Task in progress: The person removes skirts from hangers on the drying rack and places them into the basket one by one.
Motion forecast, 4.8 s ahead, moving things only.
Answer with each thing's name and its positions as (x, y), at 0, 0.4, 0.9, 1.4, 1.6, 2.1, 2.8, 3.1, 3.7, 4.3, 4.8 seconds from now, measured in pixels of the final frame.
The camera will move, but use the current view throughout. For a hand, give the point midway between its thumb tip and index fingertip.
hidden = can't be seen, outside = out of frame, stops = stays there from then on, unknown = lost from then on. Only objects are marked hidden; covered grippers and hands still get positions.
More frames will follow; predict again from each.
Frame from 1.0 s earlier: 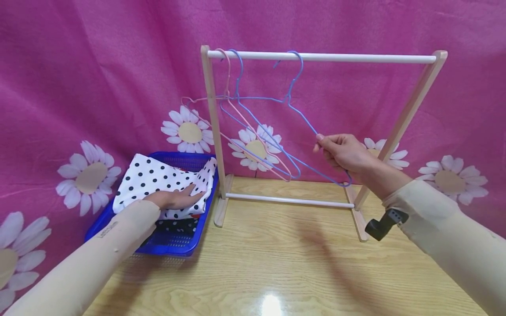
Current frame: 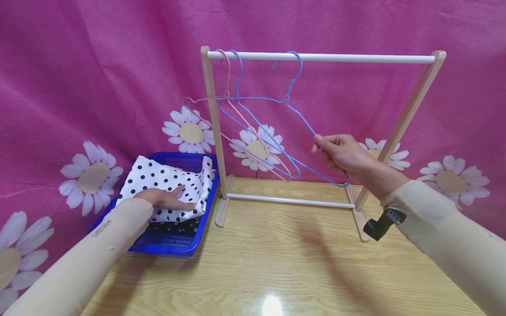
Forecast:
white skirt with black polka dots: (166, 183) (167, 186) (168, 188) (173, 189) (174, 189) (175, 190) (176, 190) (177, 190) (176, 189) (176, 188) (171, 204)
blue wire hanger: (286, 124) (285, 124) (281, 124) (276, 123) (275, 123) (272, 123) (264, 123) (260, 123) (255, 123) stops
left hand: (196, 194) (194, 202) (194, 205) stops
right hand: (315, 146) (314, 145) (310, 145) (305, 144) (305, 145) (303, 144) (295, 141) (291, 141) (287, 140) (285, 140) (281, 140)

